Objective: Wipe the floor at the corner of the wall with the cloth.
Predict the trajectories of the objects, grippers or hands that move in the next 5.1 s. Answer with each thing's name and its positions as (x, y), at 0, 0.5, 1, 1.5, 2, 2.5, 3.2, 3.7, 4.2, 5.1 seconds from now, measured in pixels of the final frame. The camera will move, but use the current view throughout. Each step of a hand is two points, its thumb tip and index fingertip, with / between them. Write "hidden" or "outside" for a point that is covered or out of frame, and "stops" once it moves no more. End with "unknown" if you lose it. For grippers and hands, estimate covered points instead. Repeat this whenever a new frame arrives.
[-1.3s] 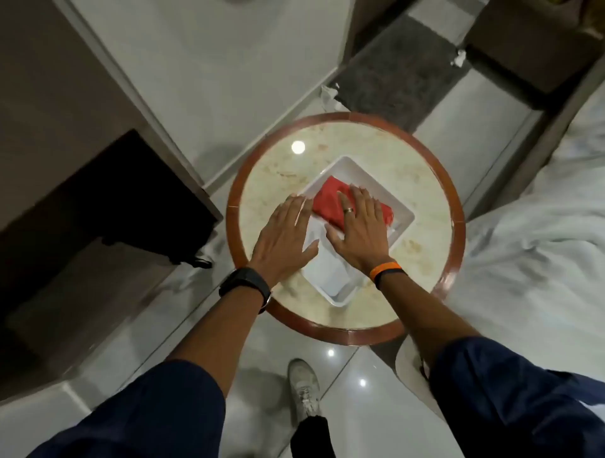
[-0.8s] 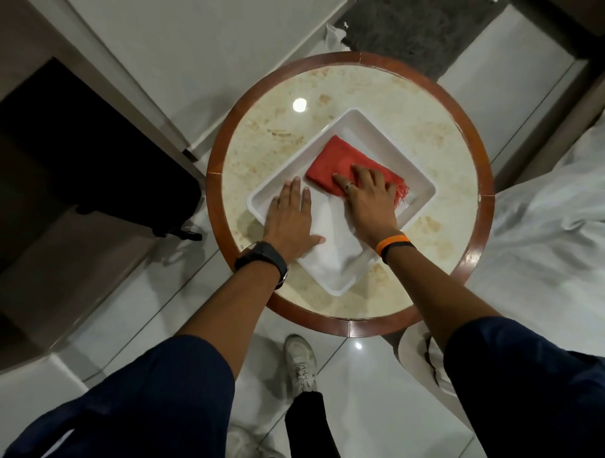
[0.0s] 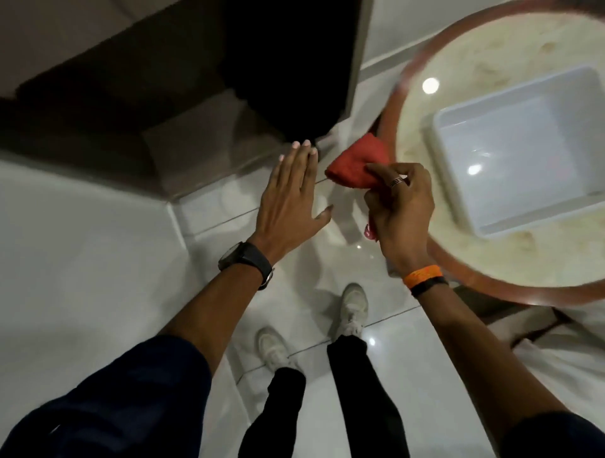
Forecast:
red folded cloth: (367, 175) (230, 280) (200, 281) (198, 272) (200, 274) (203, 283) (210, 306) (216, 320) (219, 330) (222, 338)
left hand: (327, 209)/(303, 155) (206, 296)/(188, 266) (187, 288)/(179, 254) (188, 282)/(179, 248) (188, 284)/(180, 250) (187, 291)/(179, 257) (191, 306)/(182, 270) (195, 312)/(186, 276) (196, 316)/(188, 280) (202, 334)/(195, 298)
right hand: (373, 199)/(371, 170) (236, 274)/(227, 272) (196, 274)/(197, 268) (192, 270)/(195, 258) (192, 266)/(196, 257) (196, 277)/(201, 267) (204, 303)/(211, 293) (208, 314)/(215, 304) (213, 322)/(220, 313) (216, 332)/(222, 323)

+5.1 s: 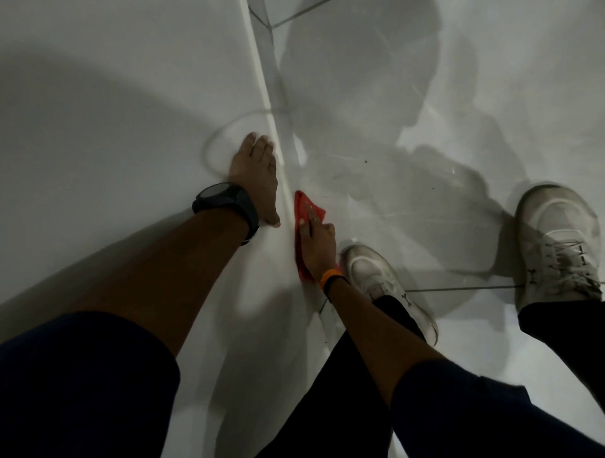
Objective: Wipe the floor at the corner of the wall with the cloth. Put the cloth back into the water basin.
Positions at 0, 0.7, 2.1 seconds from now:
red folded cloth: (310, 234) (347, 147) hidden
left hand: (278, 221)/(271, 148) (321, 125)/(317, 92) unknown
right hand: (301, 222)/(310, 209) (348, 130)/(346, 109) unknown

